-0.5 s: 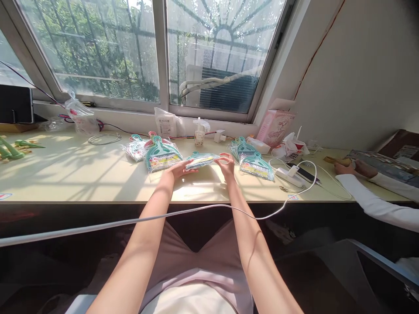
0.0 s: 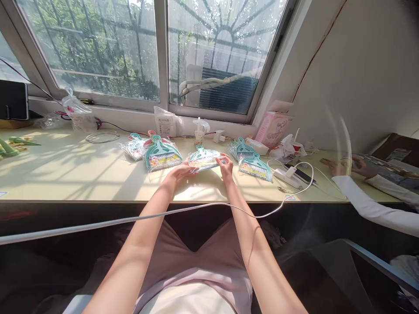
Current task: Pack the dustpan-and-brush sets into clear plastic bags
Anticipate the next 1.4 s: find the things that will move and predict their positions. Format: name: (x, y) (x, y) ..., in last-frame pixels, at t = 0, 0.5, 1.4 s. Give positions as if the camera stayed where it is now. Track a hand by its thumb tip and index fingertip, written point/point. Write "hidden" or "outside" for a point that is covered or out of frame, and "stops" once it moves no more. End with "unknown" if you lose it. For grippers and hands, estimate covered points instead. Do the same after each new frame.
bagged teal dustpan-and-brush set: (204, 159) (207, 156) (164, 155)
left hand: (200, 168)/(197, 154) (209, 173)/(198, 149) (152, 166)/(149, 160)
right hand: (215, 157)/(219, 162) (216, 162)/(219, 159) (176, 160)/(179, 157)

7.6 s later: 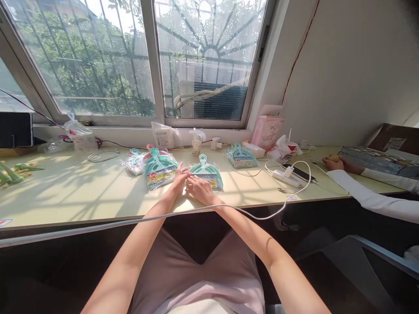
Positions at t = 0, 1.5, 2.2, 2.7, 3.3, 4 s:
teal dustpan: (206, 174) (198, 167) (195, 165) (193, 164) (220, 164) (207, 176)
small teal hand brush: (206, 176) (199, 169) (196, 167) (195, 167) (221, 166) (208, 178)
colourful label card: (209, 182) (201, 175) (225, 172) (226, 172) hidden hidden
clear plastic bag: (207, 178) (199, 169) (191, 163) (186, 160) (175, 156) (161, 162)
left hand: (193, 173)/(187, 160) (189, 163)/(190, 159) unknown
right hand: (188, 189)/(185, 182) (204, 174)/(207, 174) (213, 167)/(212, 167) (202, 170)/(207, 170) (225, 175)/(230, 175) (215, 180)/(220, 181)

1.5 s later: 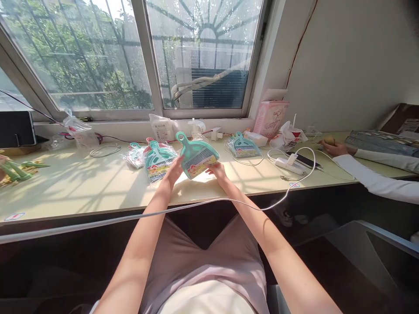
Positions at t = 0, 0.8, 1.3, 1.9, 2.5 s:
teal dustpan: (197, 157) (194, 156) (191, 155) (220, 153) (206, 166)
small teal hand brush: (198, 159) (195, 158) (194, 157) (221, 156) (208, 167)
colourful label card: (200, 165) (224, 161) (226, 161) hidden hidden
clear plastic bag: (198, 160) (190, 154) (185, 151) (174, 147) (160, 154)
right hand: (204, 164)/(207, 165) (213, 157)/(212, 157) (202, 160)/(207, 160) (225, 164)/(230, 164) (215, 170)/(220, 170)

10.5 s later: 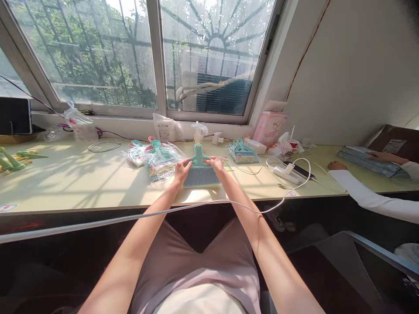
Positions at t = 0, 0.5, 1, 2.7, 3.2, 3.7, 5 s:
teal dustpan: (200, 171) (201, 172) (201, 172) (199, 164) (195, 156) (203, 158) (198, 164)
small teal hand brush: (200, 172) (201, 174) (201, 174) (200, 166) (196, 158) (205, 160) (201, 164)
colourful label card: (227, 165) (227, 165) (227, 165) (202, 172) (201, 161) (208, 163) (202, 169)
clear plastic bag: (164, 160) (164, 160) (164, 160) (164, 160) (164, 160) (164, 160) (176, 133)

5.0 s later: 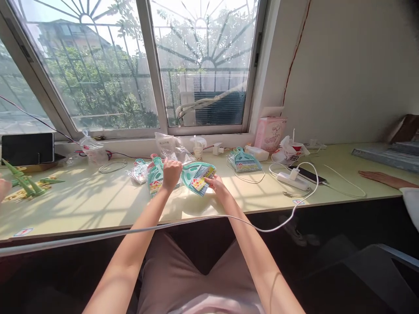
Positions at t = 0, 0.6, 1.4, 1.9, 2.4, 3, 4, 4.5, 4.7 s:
teal dustpan: (198, 176) (204, 167) (211, 170) (203, 171) (207, 167) (208, 164) (206, 165) (210, 166) (212, 166)
small teal hand brush: (199, 177) (206, 169) (212, 171) (204, 172) (208, 168) (209, 166) (208, 166) (211, 167) (213, 167)
colourful label card: (203, 181) (208, 173) (214, 174) (208, 176) (211, 174) (212, 172) (211, 174) (214, 174) (216, 174)
clear plastic bag: (172, 150) (180, 148) (173, 148) (177, 148) (204, 165) (208, 165) (207, 167) (211, 168) (213, 169)
left hand: (186, 165)/(186, 169) (195, 157)/(190, 154) (177, 154)/(177, 148) (175, 159)/(178, 153) (198, 177)/(197, 163) (204, 175)/(204, 171) (206, 176)/(203, 163) (209, 177)/(206, 166) unknown
right hand: (203, 177)/(208, 173) (208, 173)/(213, 170) (213, 173)/(219, 172) (207, 175)/(212, 172) (211, 173)/(214, 171) (211, 173)/(216, 167) (210, 174)/(213, 169) (213, 171)/(216, 169) (216, 171)/(218, 168)

